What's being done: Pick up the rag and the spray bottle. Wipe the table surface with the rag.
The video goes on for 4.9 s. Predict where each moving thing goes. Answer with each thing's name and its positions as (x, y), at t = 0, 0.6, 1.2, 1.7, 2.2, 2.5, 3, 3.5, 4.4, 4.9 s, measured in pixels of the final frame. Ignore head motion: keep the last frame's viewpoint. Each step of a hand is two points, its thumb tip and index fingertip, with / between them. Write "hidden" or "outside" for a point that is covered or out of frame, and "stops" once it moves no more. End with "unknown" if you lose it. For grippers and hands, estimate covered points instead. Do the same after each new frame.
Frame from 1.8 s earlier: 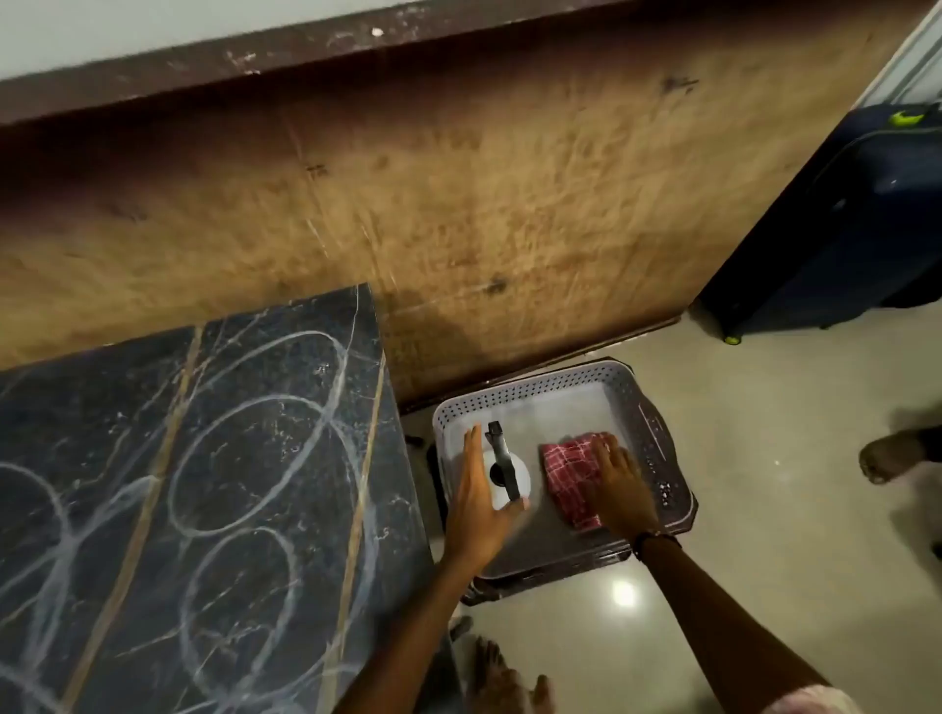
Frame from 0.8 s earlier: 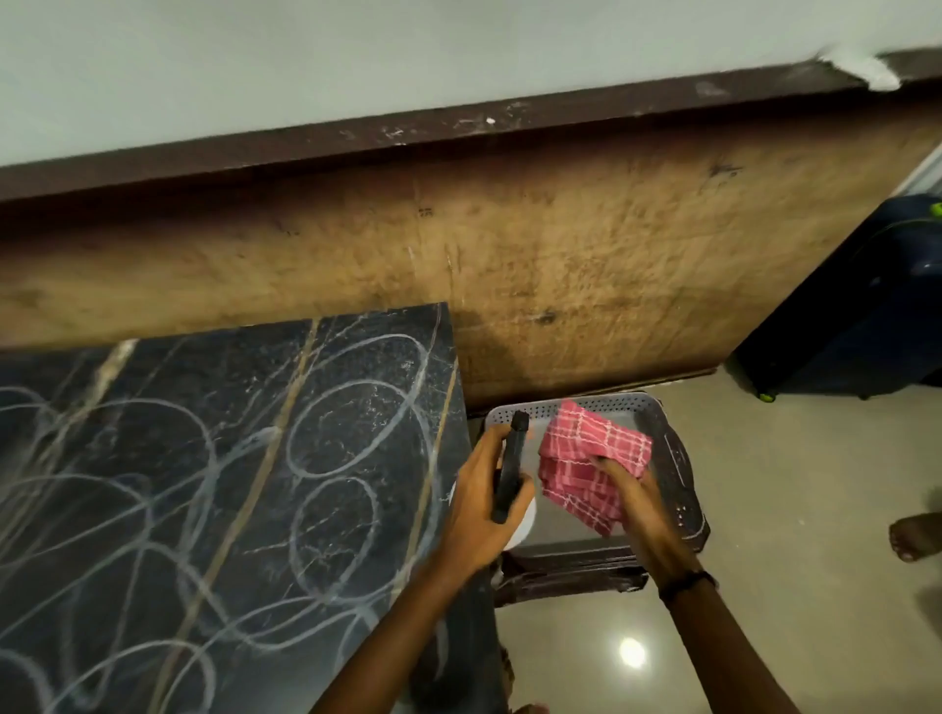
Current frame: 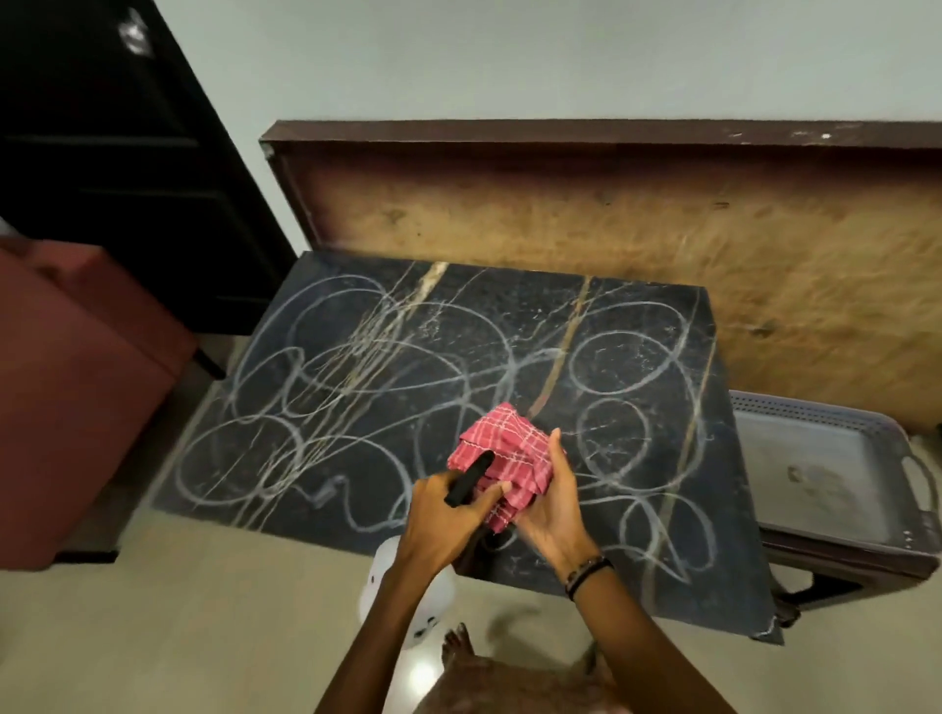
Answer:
white spray bottle with black trigger: (424, 580) (293, 629) (227, 614) (102, 575) (78, 538) (61, 512) (70, 513) (65, 496) (140, 421) (175, 390)
red checked rag: (503, 462) (393, 470) (322, 471) (264, 451) (266, 467) (259, 421) (264, 465) (231, 469) (288, 389) (274, 381)
left hand: (505, 486)/(480, 506) (388, 506)/(362, 538) (322, 483)/(292, 522) (197, 466)/(207, 486) (139, 441)/(135, 464) (112, 425)/(103, 432) (113, 421)/(113, 444) (113, 411)/(111, 418) (175, 348)/(176, 369) (205, 324)/(208, 341)
right hand: (548, 430)/(501, 436) (394, 477)/(385, 473) (329, 445)/(310, 457) (262, 428)/(269, 432) (227, 504)/(257, 466) (235, 455)/(240, 414) (245, 498)/(244, 467) (204, 508)/(204, 475) (273, 416)/(272, 389) (254, 410)/(251, 381)

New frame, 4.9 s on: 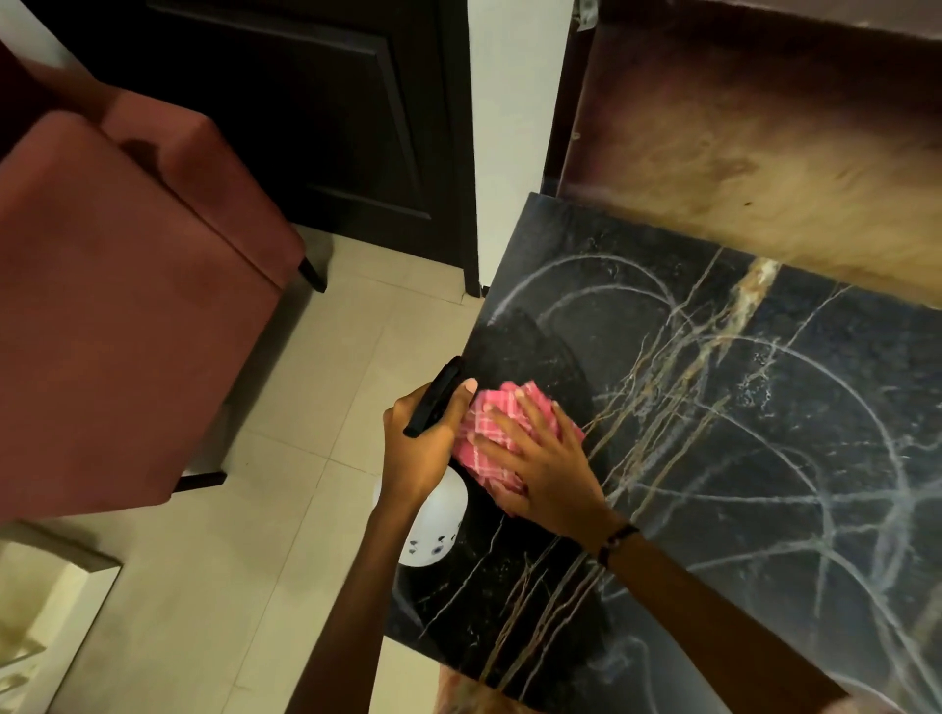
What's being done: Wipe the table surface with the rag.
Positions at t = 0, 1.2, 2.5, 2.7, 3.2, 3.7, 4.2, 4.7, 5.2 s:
white spray bottle with black trigger: (434, 509) (498, 404) (624, 413) (648, 419) (687, 455) (683, 500) (625, 571) (568, 647) (528, 691)
red checked rag: (511, 434) (539, 261) (673, 305) (737, 336) (758, 361) (783, 360) (733, 369) (739, 427) (687, 549)
left hand: (467, 381)/(469, 409) (535, 283)/(529, 317) (680, 297)/(670, 329) (706, 302)/(687, 340) (748, 339)/(723, 375) (742, 382)/(712, 414) (686, 447)/(654, 474) (630, 502)/(631, 540) (593, 541)/(598, 574)
right hand: (489, 483)/(479, 431) (512, 297)/(511, 255) (640, 342)/(644, 291) (707, 368)/(710, 320) (736, 394)/(729, 348) (743, 393)/(751, 344) (688, 397)/(702, 350) (695, 446)/(707, 396) (655, 592)/(652, 529)

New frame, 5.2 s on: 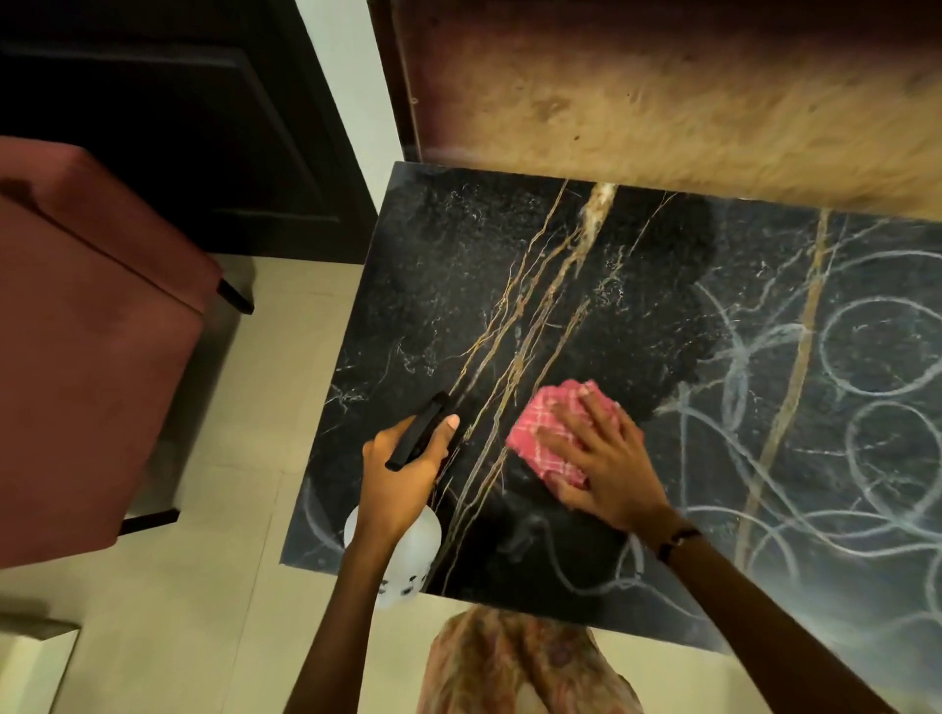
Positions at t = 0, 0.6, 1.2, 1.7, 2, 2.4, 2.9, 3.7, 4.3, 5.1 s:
white spray bottle with black trigger: (406, 546) (382, 637) (365, 711) (423, 705) (468, 691) (556, 665) (677, 650) (693, 576) (667, 453) (674, 351)
red checked rag: (567, 431) (531, 518) (466, 547) (556, 473) (632, 580) (630, 489) (746, 493) (692, 424) (717, 331) (689, 284)
left hand: (452, 416)/(457, 440) (429, 491)/(431, 506) (412, 550)/(416, 574) (498, 558)/(494, 575) (550, 554)/(543, 567) (626, 532)/(619, 558) (729, 511)/(718, 537) (733, 454)/(717, 483) (716, 345)/(704, 376) (715, 266)/(721, 287)
right hand: (547, 474)/(537, 423) (512, 570)/(495, 517) (436, 599)/(424, 542) (519, 513)/(524, 458) (607, 625)/(598, 565) (600, 534)/(598, 482) (716, 534)/(708, 483) (672, 462)/(659, 430) (676, 355)/(683, 317) (663, 315)/(661, 289)

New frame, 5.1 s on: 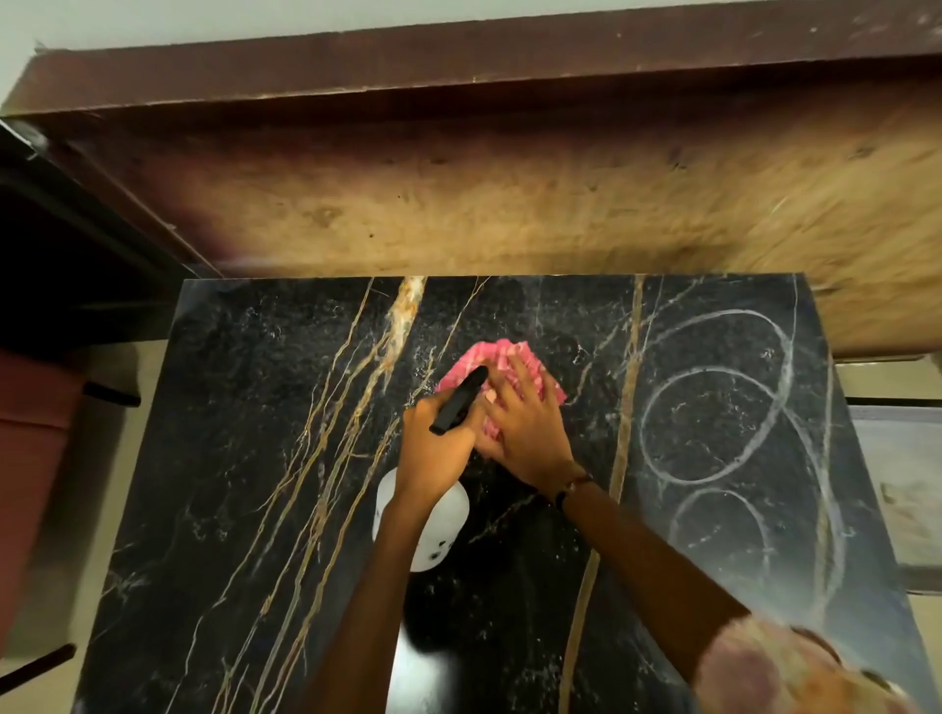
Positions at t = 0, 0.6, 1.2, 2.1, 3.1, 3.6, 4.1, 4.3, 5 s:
white spray bottle with black trigger: (437, 514) (437, 467) (456, 468) (603, 479) (710, 564) (717, 635) (709, 701) (700, 712) outside
red checked rag: (500, 386) (501, 291) (585, 293) (660, 360) (764, 357) (810, 411) (801, 493) (720, 414) (663, 440)
left hand: (486, 396)/(483, 430) (476, 344)/(469, 377) (504, 388)/(511, 386) (633, 394)/(639, 394) (731, 462)/(749, 462) (735, 524)/(749, 521) (721, 578)/(729, 579) (704, 585)/(723, 588) (682, 634)/(696, 635)
right hand: (473, 428)/(477, 391) (471, 319)/(476, 282) (544, 311)/(560, 272) (641, 397)/(626, 356) (733, 387)/(725, 344) (790, 443)/(774, 395) (792, 543)/(765, 486) (694, 454)/(683, 406) (633, 478)/(626, 429)

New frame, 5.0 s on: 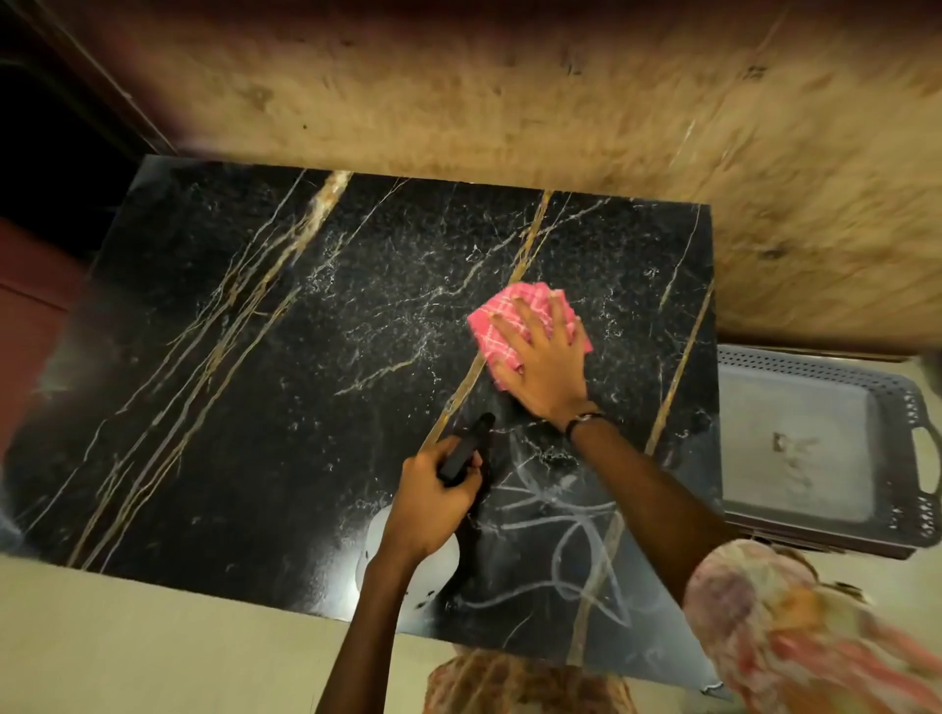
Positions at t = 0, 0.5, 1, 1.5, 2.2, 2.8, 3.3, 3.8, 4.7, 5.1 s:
white spray bottle with black trigger: (421, 558) (403, 609) (432, 650) (436, 675) outside outside outside outside (486, 655) (549, 459)
red checked rag: (527, 331) (590, 403) (647, 487) (605, 530) (581, 602) (454, 582) (686, 606) (720, 625) (699, 529) (694, 339)
left hand: (476, 469)/(482, 466) (467, 509)/(470, 513) (502, 547)/(504, 547) (509, 573)/(513, 575) (459, 614)/(462, 620) (403, 643)/(406, 642) (427, 651)/(430, 649) (479, 644)/(488, 651) (562, 562)/(573, 567) (610, 384)/(617, 386)
right hand: (492, 361)/(497, 318) (557, 434)/(564, 384) (620, 529)/(627, 467) (571, 574)/(571, 514) (552, 651)/(551, 587) (413, 635)/(414, 576) (629, 615)/(669, 564) (683, 625)/(736, 613) (639, 531)/(680, 492) (646, 353)/(676, 311)

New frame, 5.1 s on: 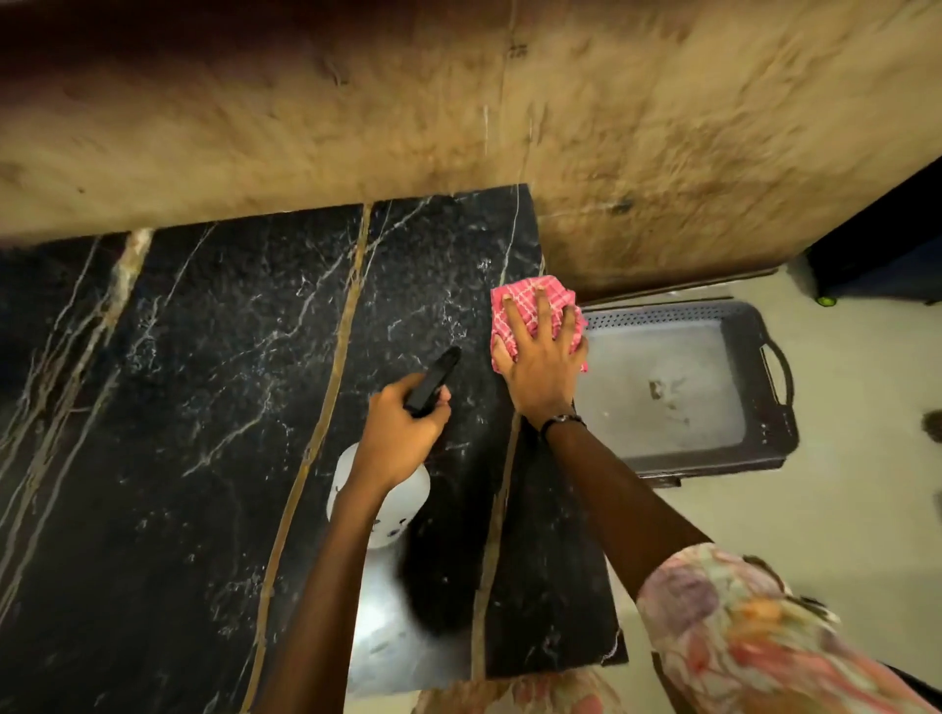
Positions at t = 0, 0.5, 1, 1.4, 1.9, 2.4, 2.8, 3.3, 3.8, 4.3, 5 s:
white spray bottle with black trigger: (393, 495) (413, 364) (387, 367) (325, 382) (104, 439) outside outside outside outside outside outside
red checked rag: (536, 324) (513, 198) (522, 206) (418, 207) (215, 234) outside outside outside outside outside outside
left hand: (443, 400)/(448, 401) (454, 287)/(459, 284) (418, 292)/(425, 289) (356, 296)/(361, 297) (128, 338)/(135, 344) outside outside outside outside outside outside
right hand: (496, 348)/(514, 300) (480, 203)/(498, 173) (491, 222)/(509, 188) (380, 228)/(386, 195) (177, 257)/(180, 219) outside outside outside outside outside outside

